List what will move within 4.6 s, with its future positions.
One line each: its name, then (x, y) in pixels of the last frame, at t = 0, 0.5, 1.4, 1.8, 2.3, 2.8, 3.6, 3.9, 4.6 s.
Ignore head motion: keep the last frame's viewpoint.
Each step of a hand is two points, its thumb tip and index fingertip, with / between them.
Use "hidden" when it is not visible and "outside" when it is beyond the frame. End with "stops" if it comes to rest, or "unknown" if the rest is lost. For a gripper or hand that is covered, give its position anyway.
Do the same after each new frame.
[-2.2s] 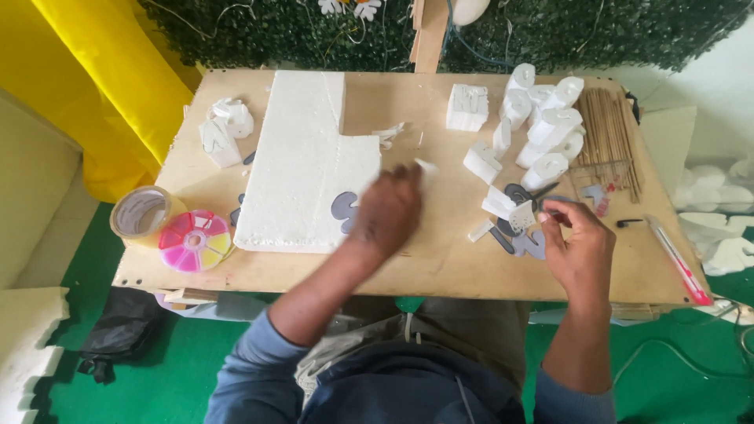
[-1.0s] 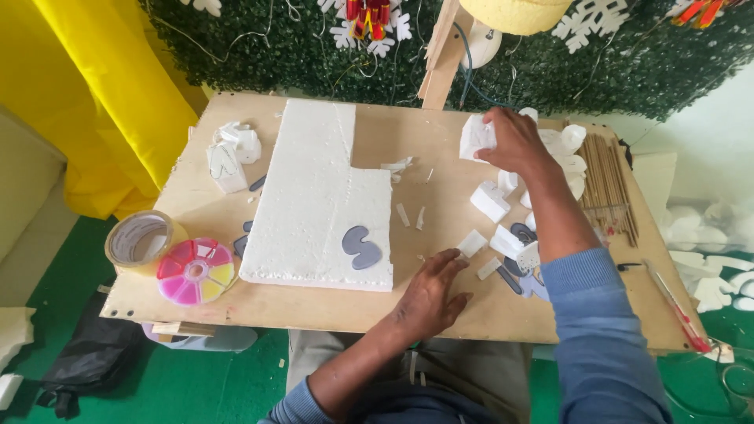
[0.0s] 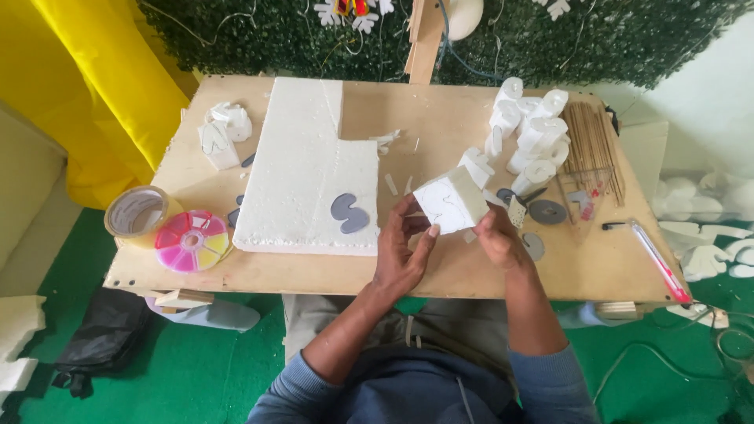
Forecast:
small white foam block with traced letter: (451, 200) (452, 194) (453, 187) (455, 197) (462, 204) (544, 195) (454, 228) stops
rounded gray letter template: hidden hidden hidden hidden hidden hidden hidden (504, 229) (535, 220)
left hand: (432, 230)/(415, 194) (440, 236)/(426, 199) (443, 242)/(428, 204) (444, 246)/(424, 202) (443, 240)/(427, 202) (441, 240)/(428, 205) stops
right hand: (477, 216)/(447, 197) (488, 205)/(450, 195) (478, 207)/(452, 201) (472, 219)/(454, 190) (468, 234)/(472, 195) (536, 230)/(566, 187) (519, 243)/(514, 230) (499, 240)/(512, 221) (553, 223)/(551, 221)

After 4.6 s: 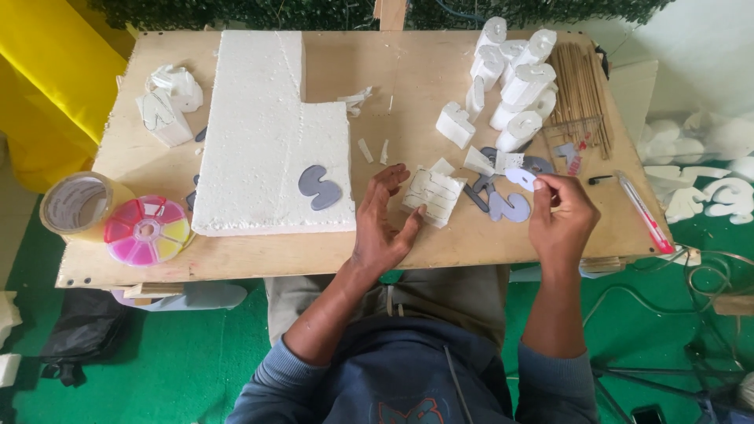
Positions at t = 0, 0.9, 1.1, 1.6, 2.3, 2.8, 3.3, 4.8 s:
rounded gray letter template: (521, 178) (531, 170) (534, 174) (513, 204) hidden hidden hidden (502, 198)
left hand: (422, 210)/(408, 173) (412, 204)/(408, 180) (428, 211)/(415, 177) (436, 218)/(422, 191) (421, 209)/(417, 196) (422, 208)/(418, 197) (418, 204)/(418, 193) (347, 219)/(332, 189)
right hand: (540, 180)/(537, 178) (535, 193)/(533, 188) (542, 195)/(541, 188) (507, 196)/(507, 193) (482, 199)/(477, 189) (490, 196)/(489, 179) (492, 198)/(496, 181) (488, 195)/(497, 179)

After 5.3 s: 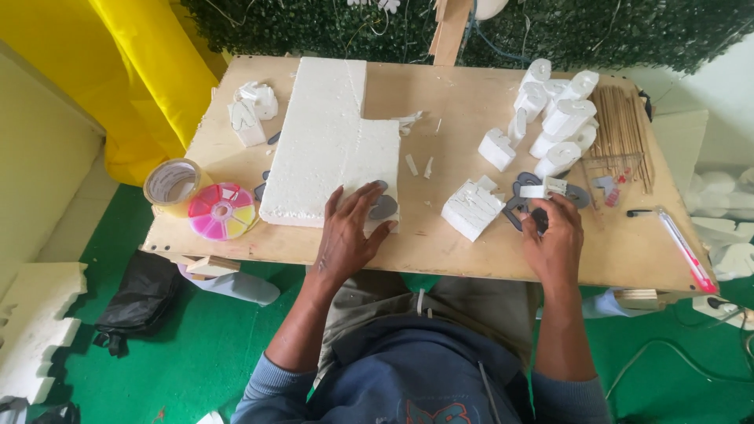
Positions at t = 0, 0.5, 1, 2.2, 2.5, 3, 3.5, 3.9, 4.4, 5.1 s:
small white foam block with traced letter: (472, 210) (472, 210) (472, 210) (476, 215) (479, 206) (509, 199) (506, 203) (491, 207) (484, 206) (467, 200)
gray letter S template: (379, 201) (382, 202) (395, 172) (355, 173) stops
left hand: (391, 223)/(384, 190) (386, 222)/(389, 208) (380, 177)/(380, 175) (363, 190)/(360, 177) (363, 194)/(358, 180) (366, 197)/(364, 186) (378, 200)/(380, 191) (445, 228)/(446, 204) (468, 239)/(460, 198) (459, 213)/(437, 178)
right hand: (524, 215)/(535, 200) (524, 217)/(535, 201) (525, 217)/(533, 203) (463, 243)/(500, 191) (476, 230)/(507, 188) (552, 210)/(527, 184) (548, 212)/(519, 191) (538, 213)/(512, 189) (519, 216)/(499, 191) (480, 231)/(504, 198)

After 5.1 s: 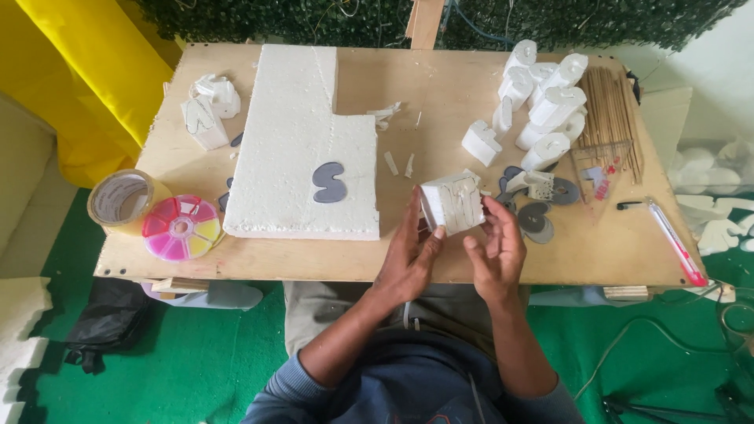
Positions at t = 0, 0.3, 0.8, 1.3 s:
left hand: (444, 227)/(419, 185) (435, 221)/(429, 188) (436, 224)/(431, 198) (429, 226)/(425, 201)
right hand: (467, 239)/(491, 201) (477, 232)/(489, 206) (472, 233)/(484, 208) (478, 228)/(484, 204)

